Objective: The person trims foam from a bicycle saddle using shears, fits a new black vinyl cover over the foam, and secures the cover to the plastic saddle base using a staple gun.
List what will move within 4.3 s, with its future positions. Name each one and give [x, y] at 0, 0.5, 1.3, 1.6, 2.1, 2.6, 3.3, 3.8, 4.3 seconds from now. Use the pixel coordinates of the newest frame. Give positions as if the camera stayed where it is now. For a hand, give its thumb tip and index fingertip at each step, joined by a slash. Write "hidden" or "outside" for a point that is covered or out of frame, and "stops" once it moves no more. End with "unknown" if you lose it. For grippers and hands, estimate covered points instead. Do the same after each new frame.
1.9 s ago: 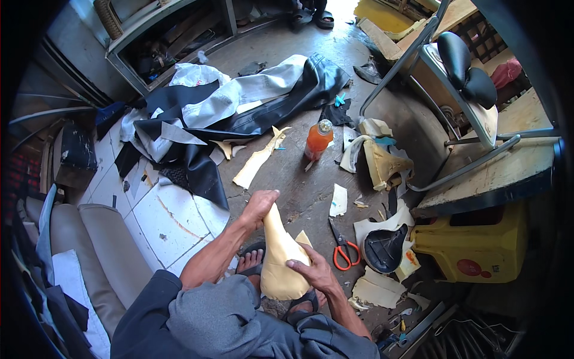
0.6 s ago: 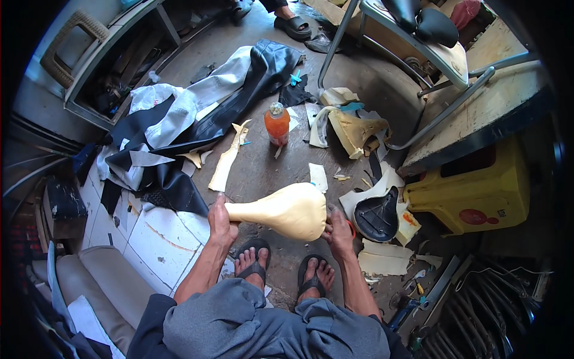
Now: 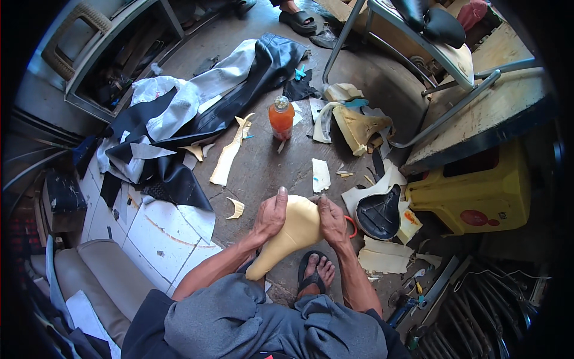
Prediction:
yellow foam-covered bicycle saddle: [291, 230] [303, 226] [293, 232] [294, 236] [294, 216] [277, 185] [289, 195] stops
black textured saddle cover: [161, 191] [161, 191] [161, 191] [161, 191] [161, 191] [161, 191] [162, 191] [102, 175] [299, 207]
left hand: [284, 190]/[290, 198] [280, 188]/[290, 196] [282, 191]/[283, 209] [284, 193]/[284, 209] [264, 179]/[270, 183] [217, 174]/[210, 173] [156, 191]/[152, 193] [81, 161]/[81, 159] [244, 273]/[250, 265]
right hand: [322, 196]/[306, 203] [338, 195]/[317, 199] [318, 195]/[312, 211] [327, 191]/[318, 213] [325, 195]/[307, 197] [293, 224]/[295, 216] [321, 212]/[329, 205] [322, 211]/[324, 206] [316, 206]/[295, 199]

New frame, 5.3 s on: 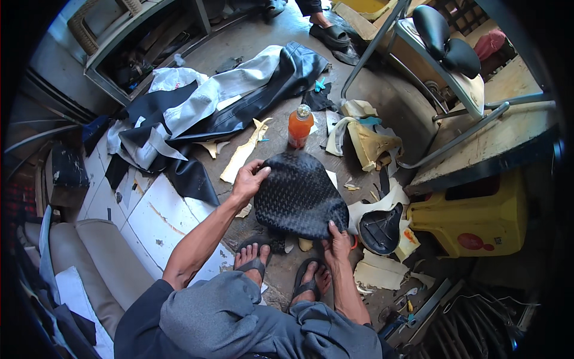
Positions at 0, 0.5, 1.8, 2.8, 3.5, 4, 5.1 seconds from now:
black textured saddle cover: [299, 197] [300, 202] [293, 210] [284, 202] [284, 202] [285, 201] [433, 167]
large black vinyl sheet with white backing: [235, 99] [235, 99] [235, 99] [235, 99] [196, 82] [194, 94] [193, 112]
smooth black vinyl cover piece with white backing: hidden hidden hidden [186, 186] [91, 96] [84, 116] [129, 208]
left hand: [271, 170]/[272, 168] [267, 175]/[268, 174] [266, 195]/[271, 204] [202, 178]/[187, 175] [53, 92]/[53, 96] [51, 103]/[51, 109] [159, 186]/[157, 183]
right hand: [330, 223]/[333, 217] [331, 227]/[331, 228] [319, 225]/[330, 221] [322, 226]/[334, 217] [322, 223]/[334, 212] [316, 213]/[322, 212] [416, 225]/[417, 221]

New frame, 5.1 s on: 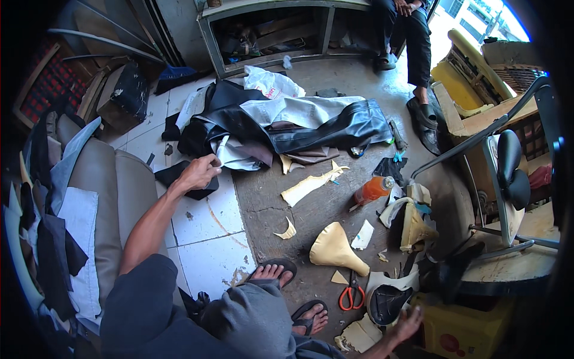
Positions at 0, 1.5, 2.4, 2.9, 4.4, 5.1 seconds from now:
yellow foam-covered bicycle saddle: [335, 250] [311, 244] [300, 234] [300, 231] [310, 220] [309, 230]
black textured saddle cover: [456, 267] [418, 257] stops
large black vinyl sheet with white backing: [287, 124] [285, 135] stops
smooth black vinyl cover piece with white backing: [190, 180] [224, 213] stops
left hand: [218, 169]/[216, 165] [277, 246]/[289, 254] [283, 248]/[288, 259] [282, 245]/[286, 258] [277, 225]/[291, 232] [226, 218]/[217, 199]
right hand: [418, 308]/[419, 305] [303, 276]/[308, 262] [309, 289]/[305, 290] [309, 288]/[305, 288] [312, 286]/[307, 285] [323, 286]/[318, 287]

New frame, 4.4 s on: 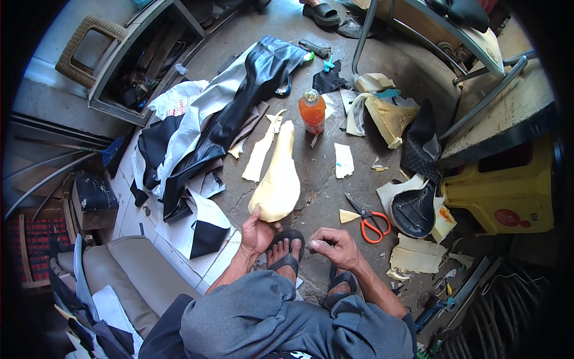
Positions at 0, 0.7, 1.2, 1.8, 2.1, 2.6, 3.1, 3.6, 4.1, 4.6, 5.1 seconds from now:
yellow foam-covered bicycle saddle: [278, 182] [283, 192] stops
smooth black vinyl cover piece with white backing: [201, 229] [201, 229] [201, 229] [224, 217] [215, 223] [238, 239] [226, 254] [225, 261] [198, 160] [292, 167] [301, 171]
orange-handled shears: [369, 219] [369, 219] [369, 219] [368, 214] [372, 215] [331, 202] [212, 210] [206, 216] [283, 175] [358, 212] [356, 206]
left hand: [254, 207]/[271, 204] [216, 229]/[198, 220] [266, 254]/[265, 245] [293, 254]/[287, 238] [230, 235]/[227, 230] [238, 226]/[234, 222] [238, 228]/[225, 216] [235, 239]/[225, 226] [195, 212]/[174, 192] [265, 236]/[269, 229] [267, 216]/[270, 209]
right hand: [311, 245]/[310, 246] [326, 238]/[324, 241] [340, 224]/[345, 216] [369, 230]/[378, 211] [377, 231]/[385, 214] [334, 215]/[345, 193] [225, 213]/[239, 186] [221, 214]/[235, 194] [304, 178]/[318, 167] [365, 214]/[375, 206] [339, 189]/[346, 172]

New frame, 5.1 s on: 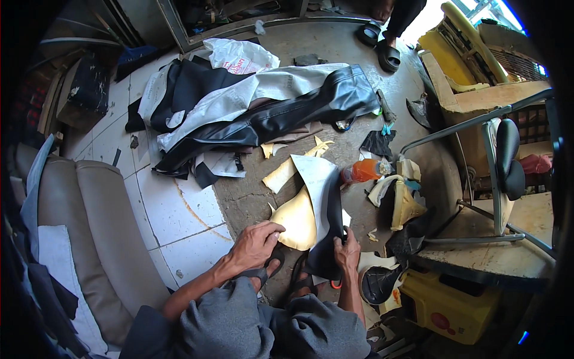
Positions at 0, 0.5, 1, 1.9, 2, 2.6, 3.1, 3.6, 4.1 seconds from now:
yellow foam-covered bicycle saddle: [295, 222] hidden hidden hidden hidden hidden hidden [327, 203] [303, 228]
smooth black vinyl cover piece with white backing: [324, 211] [300, 230] [296, 206] [300, 202] [300, 202] [300, 206] [313, 180] [301, 179] [292, 208]
left hand: [278, 236]/[282, 230] [285, 227]/[292, 223] [269, 204]/[266, 202] [274, 194]/[266, 188] [279, 195]/[268, 183] [278, 202]/[286, 215] [289, 189]/[292, 190] [278, 173]/[307, 172] [229, 168]/[246, 164]
right hand: [337, 238]/[348, 227] [311, 239]/[316, 229] [321, 227]/[325, 227] [327, 216]/[327, 221] [327, 217]/[327, 224] [316, 220]/[299, 219] [338, 201]/[320, 203] [316, 228]/[327, 231] [308, 253]/[313, 250]

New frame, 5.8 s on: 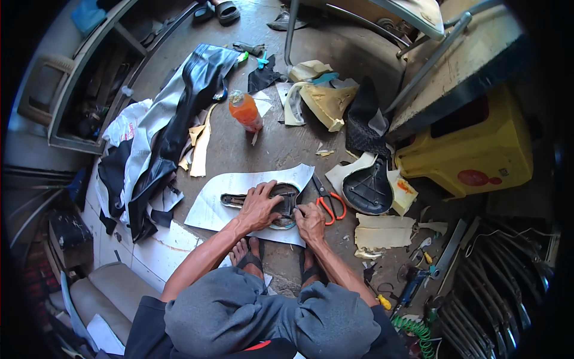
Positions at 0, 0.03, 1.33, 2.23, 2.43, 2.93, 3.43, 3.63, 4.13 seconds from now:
blue pneumatic staple gun: [413, 283] [413, 283] [411, 277] [327, 228] [319, 229] [338, 227] [305, 231] [300, 228] [304, 231]
left hand: [278, 217]/[282, 199] [277, 216]/[281, 199] [275, 215]/[294, 208] [281, 214]/[296, 210] [281, 214]/[297, 209] [279, 223]/[295, 222] stops
right hand: [295, 211]/[297, 209] [295, 212]/[297, 208] [403, 281]/[420, 277] [335, 240]/[338, 230] [329, 240]/[335, 235] [344, 238]/[349, 234] [319, 241]/[319, 228] [317, 240]/[318, 229] [323, 243]/[323, 232]

